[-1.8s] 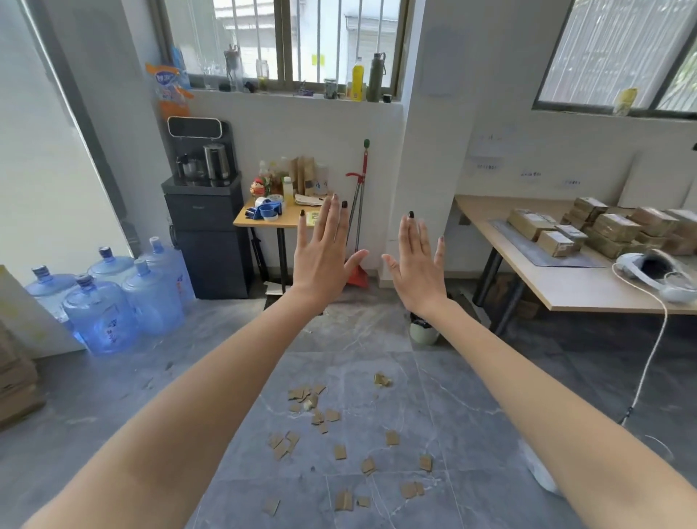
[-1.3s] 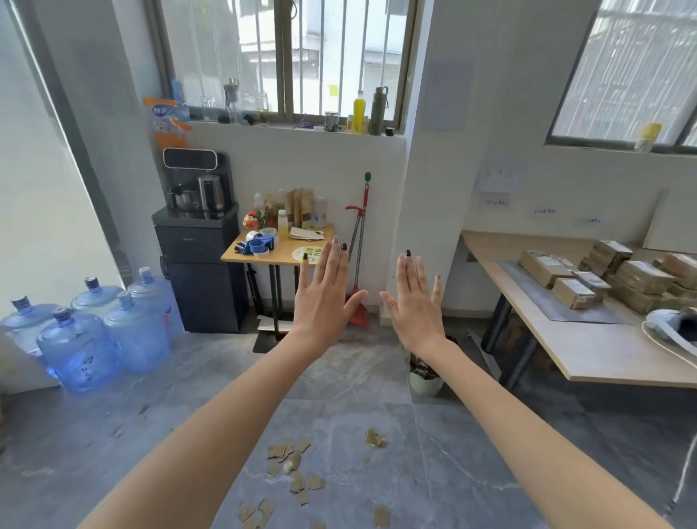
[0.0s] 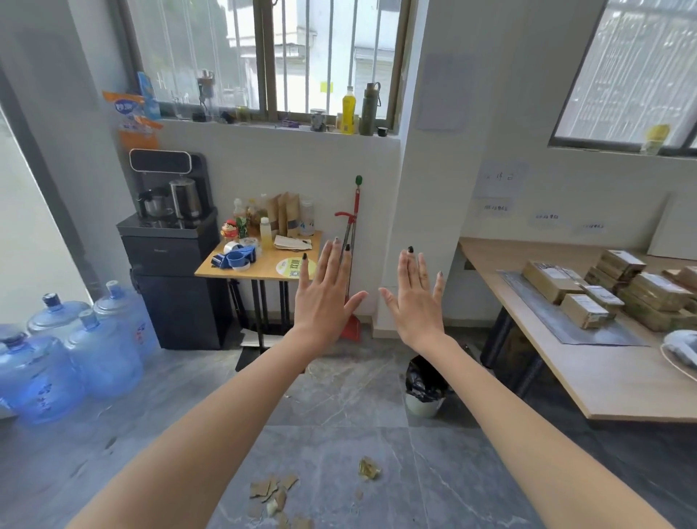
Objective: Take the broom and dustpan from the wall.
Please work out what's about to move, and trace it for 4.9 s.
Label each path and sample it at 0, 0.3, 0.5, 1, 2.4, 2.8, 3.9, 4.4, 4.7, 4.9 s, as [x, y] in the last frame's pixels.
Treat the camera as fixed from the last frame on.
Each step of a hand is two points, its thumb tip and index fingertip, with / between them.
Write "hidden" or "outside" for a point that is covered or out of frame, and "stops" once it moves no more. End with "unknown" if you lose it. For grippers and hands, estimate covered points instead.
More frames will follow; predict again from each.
red long-handled dustpan: [351, 329] [351, 329] [351, 329] [351, 329] [351, 329] [351, 329] [351, 329] [351, 329] [351, 329] [342, 236]
left hand: [366, 289]/[344, 245] [357, 269]/[338, 230] [355, 252]/[336, 219] [366, 218]/[352, 194] [344, 196]/[333, 177] [349, 191]/[339, 175] [362, 186]/[353, 174] [352, 197]/[346, 191] [347, 212]/[347, 209] [346, 217]/[346, 215]
right hand: [383, 287]/[408, 252] [367, 271]/[388, 241] [362, 253]/[379, 227] [368, 222]/[381, 205] [345, 197]/[355, 182] [353, 194]/[360, 181] [365, 187]/[370, 175] [360, 193]/[362, 193] [356, 196]/[360, 201] [354, 203]/[356, 206]

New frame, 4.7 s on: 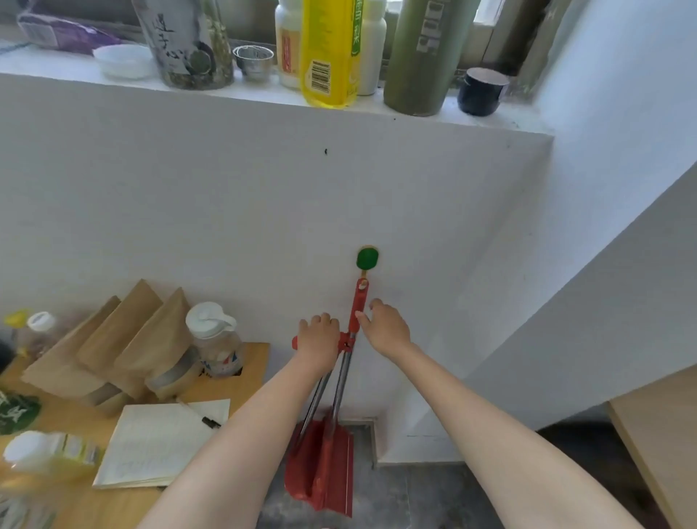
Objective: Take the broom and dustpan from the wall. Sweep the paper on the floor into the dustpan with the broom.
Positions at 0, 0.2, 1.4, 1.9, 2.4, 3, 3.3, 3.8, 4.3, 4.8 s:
red long-handled dustpan: [310, 467] [311, 443] [328, 478] outside outside hidden hidden hidden hidden hidden
left hand: [328, 346]/[329, 325] [327, 347]/[328, 328] [352, 362]/[342, 359] [389, 469]/[364, 472] outside outside outside unknown
right hand: [359, 310]/[370, 311] [351, 312]/[357, 313] [361, 334]/[368, 336] [398, 464]/[415, 452] outside unknown

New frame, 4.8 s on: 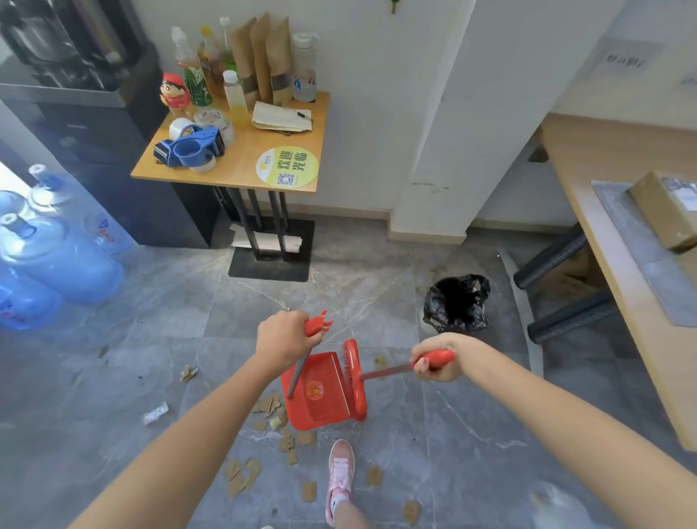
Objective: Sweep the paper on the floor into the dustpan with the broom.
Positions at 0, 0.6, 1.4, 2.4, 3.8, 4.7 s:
red broom with metal shaft: [383, 372] [357, 467] [361, 457] outside outside outside
red long-handled dustpan: [315, 389] [228, 472] [262, 473] outside outside outside
brown cardboard paper scraps: [279, 431] [279, 431] [279, 431] outside outside outside
crumpled yellowish paper ball: [381, 361] hidden hidden outside [317, 458] [317, 458]
left hand: [322, 328]/[302, 337] [224, 428]/[208, 447] [262, 465]/[239, 482] outside outside outside
right hand: [417, 367]/[417, 366] [389, 489]/[389, 493] [382, 515]/[375, 517] outside outside outside

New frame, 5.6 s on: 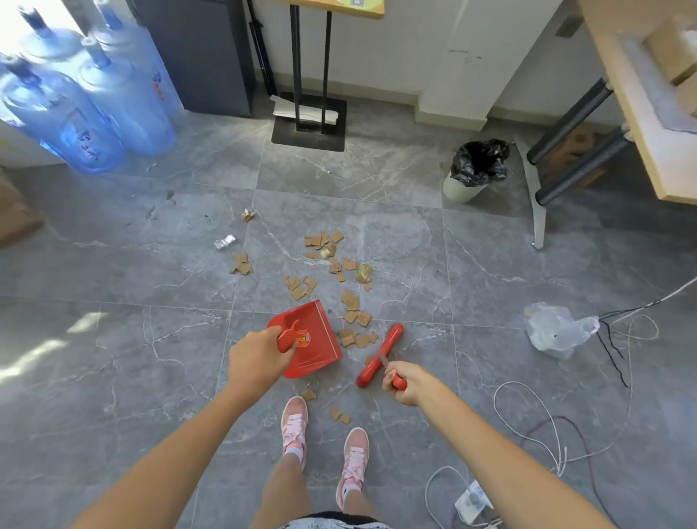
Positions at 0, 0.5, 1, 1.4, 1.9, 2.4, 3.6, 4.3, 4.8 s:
red broom with metal shaft: [384, 361] [370, 344] [371, 440] [338, 439] [322, 369] [311, 361] [345, 187] [373, 248] [300, 188]
red long-handled dustpan: [304, 340] [261, 309] [264, 354] [246, 373] [214, 351] [191, 338] [275, 223] [277, 246] [224, 214]
brown cardboard paper scraps: [340, 286] [335, 291] [335, 291] [335, 291] [331, 291] [333, 276] [333, 276] [341, 295] [333, 299]
left hand: [298, 338]/[275, 355] [259, 314]/[239, 330] [257, 356]/[239, 368] [237, 383]/[215, 399] [208, 352]/[185, 371] [185, 338]/[165, 356] [254, 220]/[246, 237] [252, 233]/[245, 252] [207, 196]/[201, 215]
right hand: [389, 378]/[387, 365] [389, 372]/[395, 366] [379, 461]/[380, 452] [336, 449]/[337, 439] [340, 368]/[345, 362] [336, 382]/[343, 376] [369, 214]/[364, 212] [425, 287]/[416, 276] [339, 226]/[338, 228]

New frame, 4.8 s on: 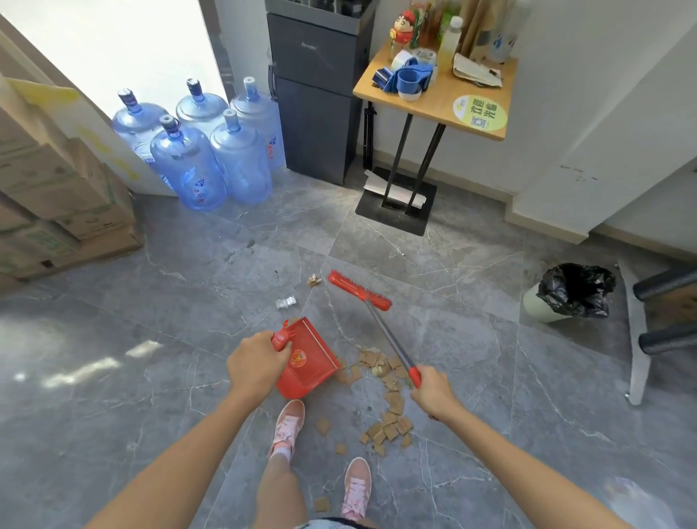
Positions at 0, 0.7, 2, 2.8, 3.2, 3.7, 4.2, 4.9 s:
red broom with metal shaft: [383, 327] [305, 275] [368, 382] [257, 329] [316, 380] [374, 454] [363, 475] outside
red long-handled dustpan: [302, 358] [242, 310] [248, 400] [194, 375] [209, 398] [239, 460] [232, 497] outside
brown cardboard paper scraps: [383, 398] [383, 398] [371, 400] [329, 370] [347, 394] [374, 441] [366, 454] [366, 454]
left hand: [289, 335]/[278, 355] [230, 300]/[225, 310] [231, 389]/[222, 408] [179, 373]/[172, 386] [191, 394]/[185, 408] [240, 479]/[228, 501] [214, 512]/outside outside
right hand: [417, 386]/[415, 387] [328, 304]/[329, 302] [424, 456]/[416, 427] [305, 364]/[300, 354] [387, 431]/[367, 398] [457, 523]/[434, 492] outside outside

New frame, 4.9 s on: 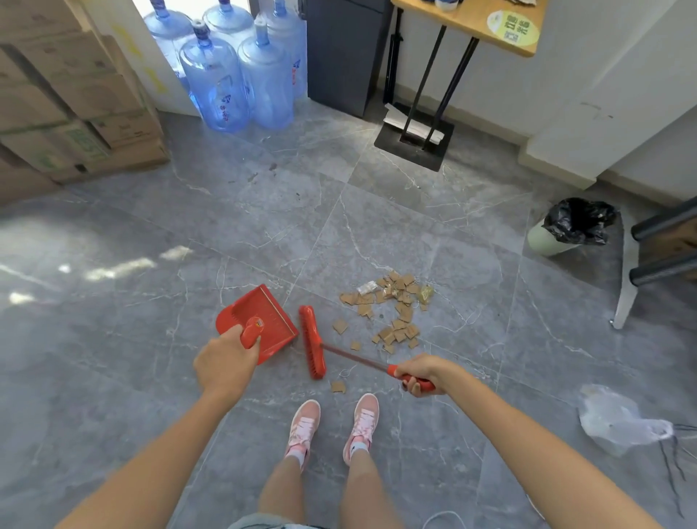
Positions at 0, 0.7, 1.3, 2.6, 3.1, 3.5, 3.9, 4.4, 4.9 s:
red broom with metal shaft: [354, 357] [420, 312] [376, 397] [454, 309] [481, 263] [489, 257] [467, 274] [456, 274] [455, 271]
red long-handled dustpan: [257, 324] [325, 328] [282, 329] [375, 294] [362, 251] [356, 236] [361, 229] [354, 227] [363, 222]
brown cardboard paper scraps: [392, 309] [414, 304] [395, 305] stops
left hand: [256, 334]/[244, 351] [302, 330]/[292, 346] [270, 339]/[257, 352] [349, 295]/[342, 309] [338, 236]/[327, 246] [331, 239]/[326, 237] [330, 215]/[325, 214] [335, 225]/[330, 221] [355, 217]/[346, 213]
right hand: [400, 379]/[403, 381] [457, 335]/[452, 340] [441, 431]/[433, 432] [509, 353]/[494, 344] [525, 305]/[517, 300] [505, 291]/[504, 291] [471, 309]/[470, 311] [454, 303]/[453, 307] [450, 294]/[452, 300]

